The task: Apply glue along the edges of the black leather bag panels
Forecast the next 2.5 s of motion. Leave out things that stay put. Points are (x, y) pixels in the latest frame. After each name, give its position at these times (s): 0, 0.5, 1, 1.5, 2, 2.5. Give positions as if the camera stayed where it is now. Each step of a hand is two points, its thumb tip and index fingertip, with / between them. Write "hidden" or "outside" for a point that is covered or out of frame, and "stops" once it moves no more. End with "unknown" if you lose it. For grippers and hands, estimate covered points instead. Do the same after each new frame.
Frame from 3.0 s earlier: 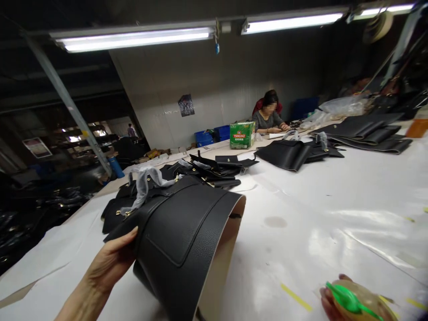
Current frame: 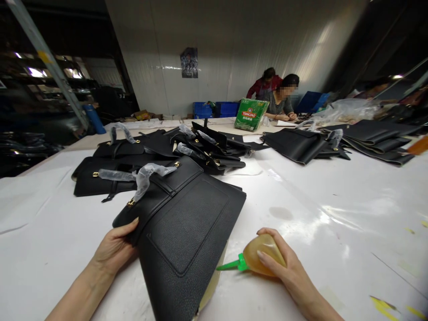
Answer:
glue squeeze bottle with green nozzle: (262, 255) (262, 256) (264, 250) (268, 243) (265, 249) (266, 245)
right hand: (262, 242)/(264, 229) (260, 252)/(261, 236) (263, 245)/(265, 231) (266, 241)/(268, 226) (263, 246)/(264, 230) (265, 242)/(266, 226)

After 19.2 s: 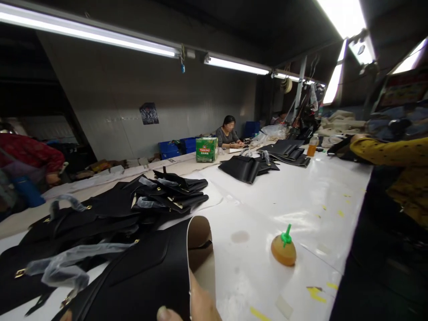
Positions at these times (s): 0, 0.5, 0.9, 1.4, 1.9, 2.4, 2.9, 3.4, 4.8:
black leather bag with plastic-wrapped handles: hidden (162, 265) (139, 267) (166, 265) (166, 265) (170, 262) (170, 251) (168, 256) (175, 252)
glue squeeze bottle with green nozzle: (284, 250) (284, 250) (284, 250) (284, 250) (282, 247) (271, 256) (263, 242) (262, 238) (244, 238)

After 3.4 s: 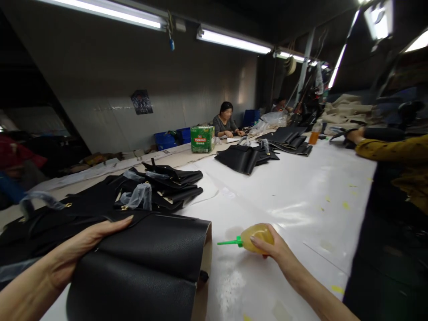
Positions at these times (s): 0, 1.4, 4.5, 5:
glue squeeze bottle with green nozzle: (257, 239) (237, 237) (237, 245) (242, 243)
left hand: (127, 223)/(138, 226) (138, 225)/(139, 229) unknown
right hand: (252, 233)/(255, 230) (231, 230)/(235, 225) (233, 236)/(235, 229) (239, 235)/(240, 233)

